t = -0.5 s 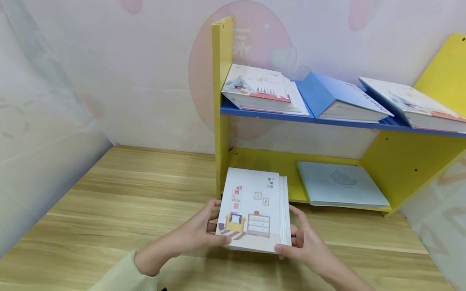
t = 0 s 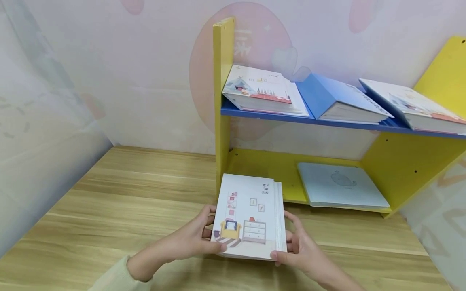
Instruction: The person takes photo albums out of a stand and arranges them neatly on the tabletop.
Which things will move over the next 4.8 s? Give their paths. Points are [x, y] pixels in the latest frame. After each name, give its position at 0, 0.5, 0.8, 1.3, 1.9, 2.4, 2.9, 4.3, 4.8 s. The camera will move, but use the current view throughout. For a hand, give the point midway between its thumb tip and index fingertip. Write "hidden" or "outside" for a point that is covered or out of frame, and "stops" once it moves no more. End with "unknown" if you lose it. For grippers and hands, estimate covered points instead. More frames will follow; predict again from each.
stack of white albums with a room illustration: [249, 216] [244, 219] [239, 220] [230, 221] [216, 222] [200, 222] [189, 221] [164, 208] [158, 201]
left hand: [220, 228] [214, 233] [209, 235] [200, 236] [184, 236] [167, 236] [154, 235] unknown
right hand: [270, 229] [265, 231] [259, 232] [251, 233] [237, 236] [222, 234] [212, 233] [186, 217] [180, 210]

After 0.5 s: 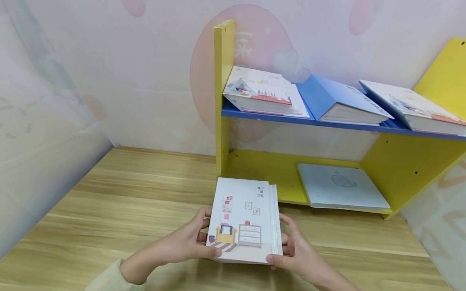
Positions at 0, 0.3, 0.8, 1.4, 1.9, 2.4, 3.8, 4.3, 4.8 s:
stack of white albums with a room illustration: [245, 220] [239, 221] [230, 222] [217, 223] [201, 223] [189, 222] [164, 209] [159, 202] [155, 194]
left hand: [215, 234] [209, 236] [200, 237] [185, 237] [168, 237] [155, 236] unknown
right hand: [265, 232] [260, 233] [252, 234] [238, 237] [222, 235] [212, 234] [187, 217] [180, 211] [176, 204]

